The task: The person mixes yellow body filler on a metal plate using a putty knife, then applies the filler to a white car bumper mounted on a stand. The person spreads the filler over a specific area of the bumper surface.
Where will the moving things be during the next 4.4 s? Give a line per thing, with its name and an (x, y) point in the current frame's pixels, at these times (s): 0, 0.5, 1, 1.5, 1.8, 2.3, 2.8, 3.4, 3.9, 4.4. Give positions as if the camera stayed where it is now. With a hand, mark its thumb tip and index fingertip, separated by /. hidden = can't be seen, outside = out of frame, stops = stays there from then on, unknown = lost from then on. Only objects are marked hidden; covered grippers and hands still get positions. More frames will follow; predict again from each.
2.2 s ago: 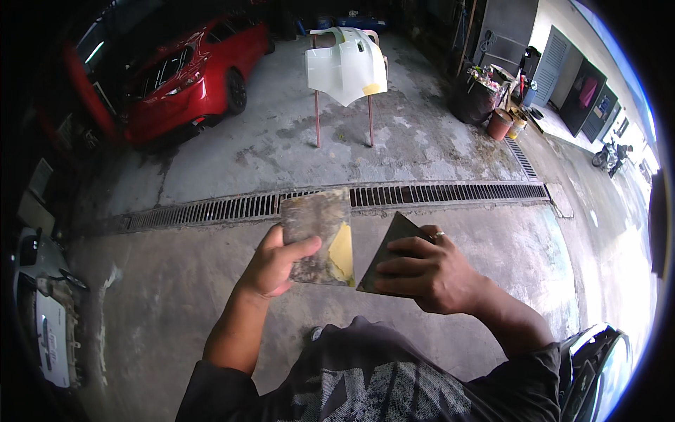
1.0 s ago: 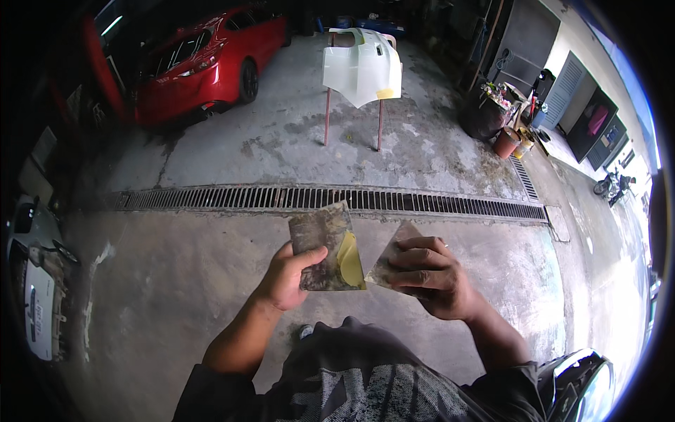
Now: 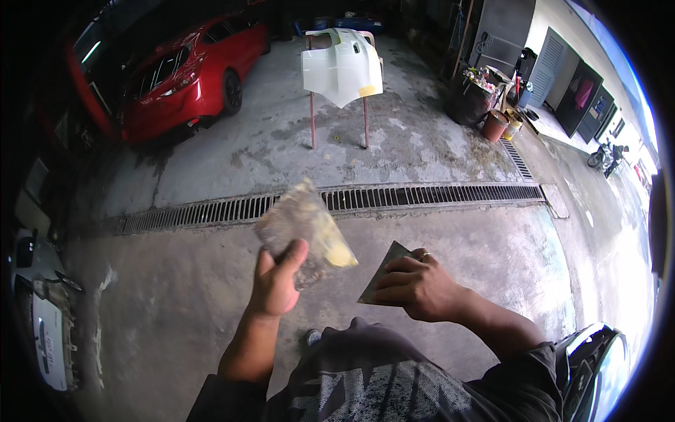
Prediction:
stained metal mixing plate: (306, 233) (342, 268) (329, 243) (325, 255) (328, 260) (326, 242) (335, 263) (323, 250) (329, 253) (373, 275)
flat metal putty knife: (390, 275) (385, 275) (394, 261) (368, 274) (397, 244) (373, 252) (373, 272) (378, 237) (372, 265) (421, 258)
left hand: (300, 246)/(307, 229) (333, 268)/(348, 256) (334, 252)/(343, 231) (316, 254)/(329, 240) (326, 260)/(336, 243) (324, 246)/(333, 231) (334, 264)/(346, 248) (321, 254)/(328, 232) (333, 261)/(339, 243) (365, 266)/(369, 276)
right hand: (392, 296)/(377, 292) (382, 293)/(374, 281) (407, 291)/(377, 288) (370, 302)/(363, 289) (395, 269)/(383, 259) (382, 285)/(363, 279) (372, 297)/(361, 282) (394, 283)/(365, 278) (369, 295)/(361, 281) (410, 285)/(394, 272)

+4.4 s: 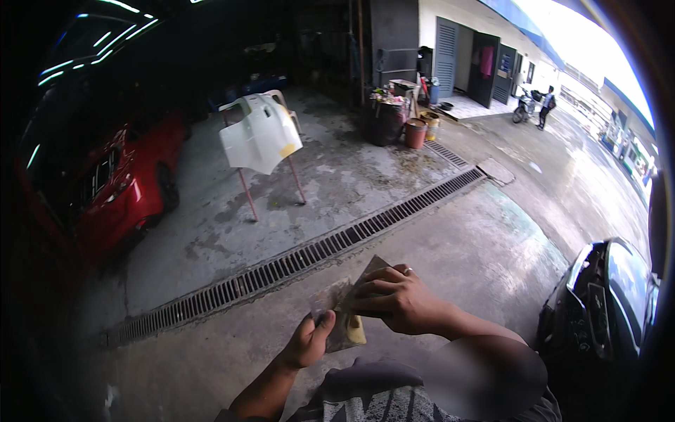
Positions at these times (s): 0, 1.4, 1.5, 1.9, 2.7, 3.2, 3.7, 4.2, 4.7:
stained metal mixing plate: (337, 318) (216, 281) (216, 276) (235, 205) (227, 164) (216, 154) (215, 153) stops
flat metal putty knife: (370, 287) (269, 266) (264, 256) (259, 182) (261, 155) (231, 156) (228, 148) (233, 140) (221, 151)
left hand: (327, 313)/(336, 319) (212, 285)/(215, 275) (215, 277)/(218, 267) (232, 206)/(236, 200) (225, 163)/(232, 161) (213, 152)/(220, 154) (211, 151)/(217, 149) (212, 148)/(218, 148) (207, 154)/(214, 152)
right hand: (371, 313)/(352, 308) (281, 278)/(259, 269) (278, 269)/(255, 260) (271, 199)/(253, 197) (260, 165)/(254, 160) (235, 163)/(228, 162) (230, 156)/(222, 149) (237, 148)/(228, 147) (225, 160)/(216, 152)

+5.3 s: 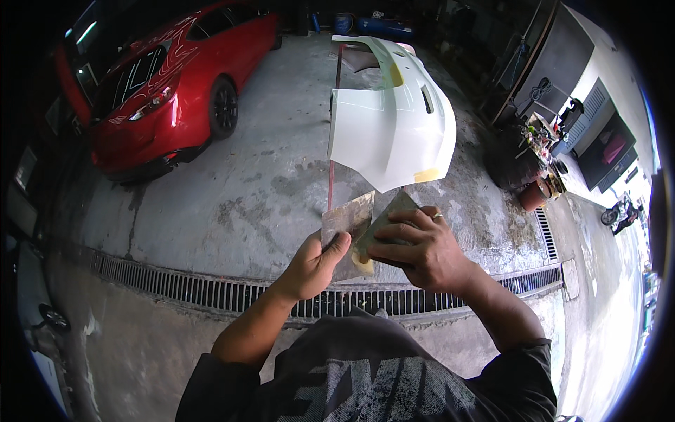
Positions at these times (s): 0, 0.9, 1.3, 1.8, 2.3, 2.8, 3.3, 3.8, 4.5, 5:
stained metal mixing plate: (348, 234) (348, 239) (361, 236) (363, 257) (375, 251) (369, 260) (386, 240) (363, 259) (344, 241) (298, 248)
flat metal putty knife: (392, 228) (430, 239) (408, 247) (416, 267) (424, 258) (428, 278) (421, 266) (404, 287) (400, 260) (347, 253)
left hand: (349, 235)/(364, 228) (350, 240)/(362, 226) (361, 243)/(371, 223) (361, 254)/(374, 241) (371, 261)/(380, 241) (370, 260)/(384, 246) (386, 254)/(393, 241) (359, 253)/(378, 246) (341, 240)/(354, 229) (297, 245)/(309, 231)
right hand: (393, 259)/(375, 248) (421, 264)/(414, 255) (419, 291)/(401, 280) (407, 286)/(402, 275) (431, 297)/(411, 291) (417, 295)/(414, 284) (421, 295)/(406, 284) (396, 302)/(394, 288) (397, 293)/(383, 283) (349, 281)/(335, 268)

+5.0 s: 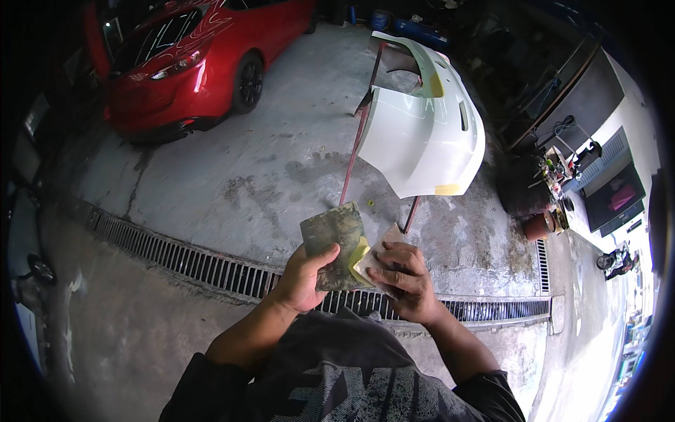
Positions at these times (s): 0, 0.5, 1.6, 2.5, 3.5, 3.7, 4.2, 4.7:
stained metal mixing plate: (335, 248) (314, 183) (329, 46) (383, 69) (396, 56) (394, 68) (399, 67) (393, 66)
flat metal putty knife: (383, 261) (353, 183) (382, 82) (419, 88) (395, 69) (392, 65) (406, 82) (399, 71)
left hand: (336, 246)/(347, 231) (315, 181)/(328, 178) (323, 41)/(332, 43) (380, 65)/(387, 71) (395, 54)/(402, 59) (395, 66)/(401, 72) stops
right hand: (378, 287)/(370, 274) (361, 210)/(340, 196) (376, 89)/(382, 76) (415, 83)/(427, 87) (383, 70)/(385, 62) (379, 69)/(386, 56) (392, 85)/(398, 79) (384, 72)/(385, 66)

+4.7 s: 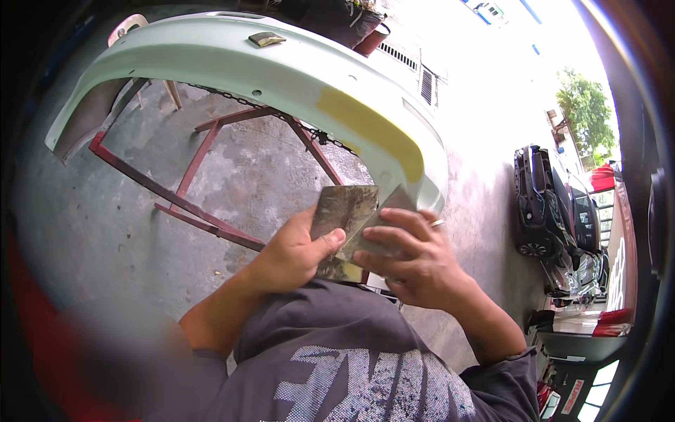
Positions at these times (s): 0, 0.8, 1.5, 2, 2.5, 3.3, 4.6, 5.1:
stained metal mixing plate: (343, 231) (303, 222) (293, 210) (314, 242) (321, 217) (359, 263) (500, 292) (490, 221)
flat metal putty knife: (387, 232) (417, 251) (397, 248) (384, 239) (376, 223) (408, 271) (502, 302) (504, 252)
left hand: (336, 230)/(347, 208) (301, 225)/(317, 206) (291, 222)/(307, 199) (308, 241)/(321, 220) (318, 216)/(333, 198) (356, 263)/(368, 246) (502, 290)/(499, 286) (493, 219)/(488, 213)
right hand: (398, 279)/(366, 267) (416, 280)/(399, 260) (408, 282)/(380, 272) (379, 273)/(367, 258) (389, 271)/(359, 260) (395, 296)/(393, 289) (492, 316)/(502, 305) (502, 263)/(505, 251)

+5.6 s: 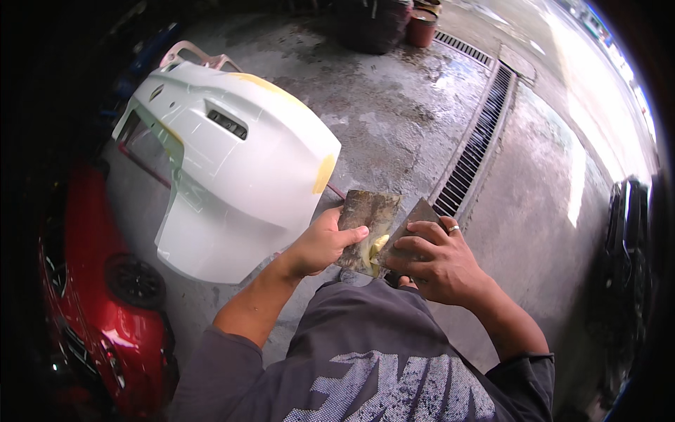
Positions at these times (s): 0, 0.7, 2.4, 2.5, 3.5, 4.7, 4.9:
stained metal mixing plate: (367, 231) (333, 292) (306, 239) stops
flat metal putty knife: (411, 237) (411, 222) (337, 155) (337, 156) (334, 165) (323, 190) (320, 196)
left hand: (364, 228)/(372, 213) (323, 283)/(332, 283) (301, 241)/(297, 226) stops
right hand: (416, 275)/(393, 268) (424, 212)/(409, 207) (341, 167)/(335, 152) (340, 167)/(335, 152) (337, 175)/(331, 160) (324, 202)/(320, 186) (321, 207)/(318, 191)

